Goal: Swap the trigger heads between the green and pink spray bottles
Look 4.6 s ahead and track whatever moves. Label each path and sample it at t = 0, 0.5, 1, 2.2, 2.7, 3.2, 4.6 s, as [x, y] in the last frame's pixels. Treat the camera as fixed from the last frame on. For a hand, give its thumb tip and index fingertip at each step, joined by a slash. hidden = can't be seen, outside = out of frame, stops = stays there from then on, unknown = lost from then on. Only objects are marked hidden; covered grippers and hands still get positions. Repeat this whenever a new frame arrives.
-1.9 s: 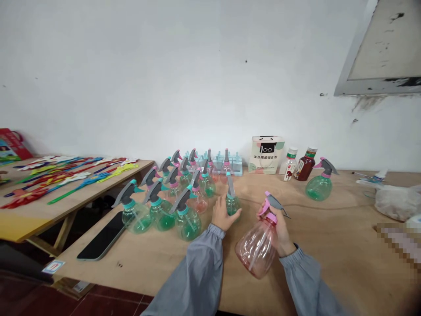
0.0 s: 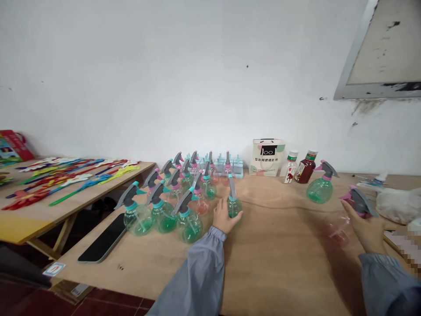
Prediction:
pink spray bottle with pink and grey trigger: [318, 224] [341, 217] [342, 204] stops
green spray bottle with teal and grey trigger: [233, 203] [232, 202] [232, 202] [255, 216] [266, 225] [268, 234] [274, 240]
pink spray bottle with pink and grey trigger: [228, 171] [228, 171] [228, 171] [228, 171] [228, 171] [231, 172] [228, 202]
left hand: [239, 212]/[229, 195] [239, 212]/[229, 195] [238, 212]/[229, 195] [258, 230]/[250, 206] [237, 177]/[232, 173] [239, 180]/[237, 172] [237, 213]/[238, 204]

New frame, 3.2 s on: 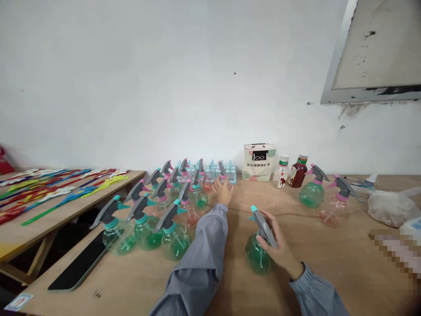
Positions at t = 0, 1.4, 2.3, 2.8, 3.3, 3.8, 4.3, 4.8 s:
green spray bottle with teal and grey trigger: [260, 248] [262, 261] [258, 258] [255, 263] [252, 260] [256, 268] [253, 261] [255, 264]
pink spray bottle with pink and grey trigger: [222, 180] [218, 213] stops
left hand: [232, 187]/[230, 179] [228, 224]/[229, 213] stops
right hand: [256, 234]/[260, 212] [273, 216]/[263, 216] [272, 215]/[262, 210] [263, 225]/[263, 220] [267, 217]/[259, 215] [270, 220]/[266, 219] [274, 216]/[267, 213] [275, 218]/[270, 216]

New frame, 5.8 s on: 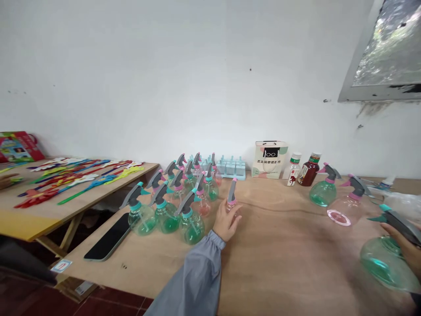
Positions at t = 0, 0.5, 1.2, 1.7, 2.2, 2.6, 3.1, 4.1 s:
pink spray bottle with pink and grey trigger: [231, 205] [230, 205] [230, 205] [230, 205] [245, 214] [259, 222] [262, 224] [268, 235]
green spray bottle with teal and grey trigger: [191, 224] [191, 224] [191, 224] [191, 224] [191, 224] [191, 224] [191, 224] [231, 209]
left hand: [237, 217]/[240, 206] [237, 217]/[240, 206] [237, 217]/[240, 206] [238, 218]/[240, 206] [251, 232]/[255, 215] [239, 231]/[240, 218] [188, 212]/[173, 206] [240, 215]/[229, 203]

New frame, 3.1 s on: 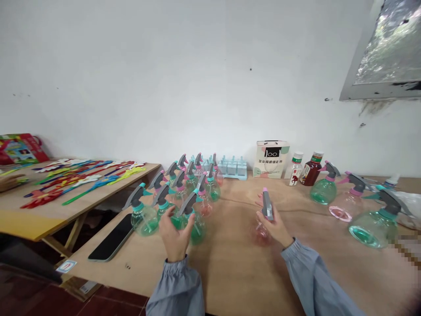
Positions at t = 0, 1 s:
pink spray bottle with pink and grey trigger: [265, 224] [271, 235]
green spray bottle with teal and grey trigger: [193, 224] [233, 209]
left hand: [191, 212]/[176, 207] [242, 215]/[231, 203]
right hand: [258, 212]/[259, 196] [281, 202]/[270, 199]

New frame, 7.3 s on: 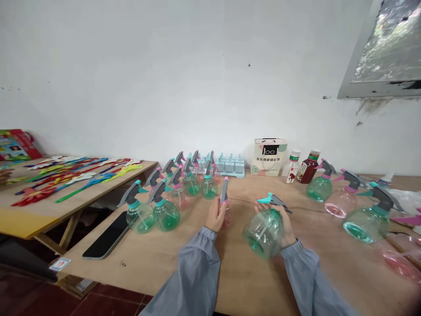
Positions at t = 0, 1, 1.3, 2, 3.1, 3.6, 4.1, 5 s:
green spray bottle with teal and grey trigger: [265, 230] [263, 232] [263, 231] [263, 235] [276, 217] [294, 209] [299, 202] [302, 186]
left hand: [225, 202]/[226, 201] [231, 206]/[226, 201] [231, 206]/[227, 201] [231, 206]/[227, 202] [231, 206]/[227, 202] [230, 206]/[227, 203] [231, 206]/[228, 203] [236, 212]/[232, 203]
right hand: [271, 204]/[264, 198] [270, 205]/[269, 200] [269, 205]/[268, 200] [268, 207]/[264, 205] [279, 197]/[279, 196] [291, 197]/[300, 191] [290, 207]/[310, 200] [295, 191]/[312, 188]

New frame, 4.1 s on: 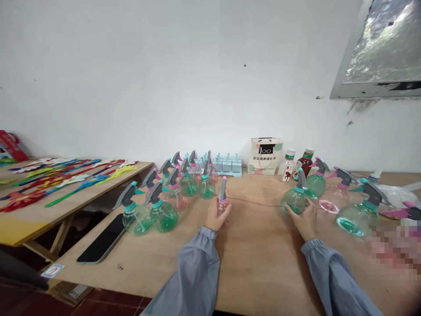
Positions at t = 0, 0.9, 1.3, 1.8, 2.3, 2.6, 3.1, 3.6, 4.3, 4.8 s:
green spray bottle with teal and grey trigger: [295, 199] [297, 184] stops
pink spray bottle with pink and grey trigger: [222, 205] [227, 206] [254, 220] [257, 221] [261, 227] [259, 233] [256, 238] [255, 233] [258, 229] [306, 209]
green spray bottle with teal and grey trigger: [206, 184] [206, 184] [206, 184] [209, 184] [221, 189] [221, 200] stops
left hand: [228, 205]/[225, 202] [234, 211]/[229, 202] [247, 226]/[236, 200] [214, 191]/[204, 180] [226, 193]/[217, 184] [224, 205]/[214, 194] [226, 206]/[216, 195] stops
right hand: [286, 205]/[305, 197] [290, 189]/[306, 186] [244, 206]/[248, 190] [254, 203]/[249, 200] [265, 197]/[255, 197] [262, 199]/[253, 202] [256, 205]/[247, 202] [262, 202]/[252, 200] [268, 198]/[259, 200] [308, 192]/[310, 191]

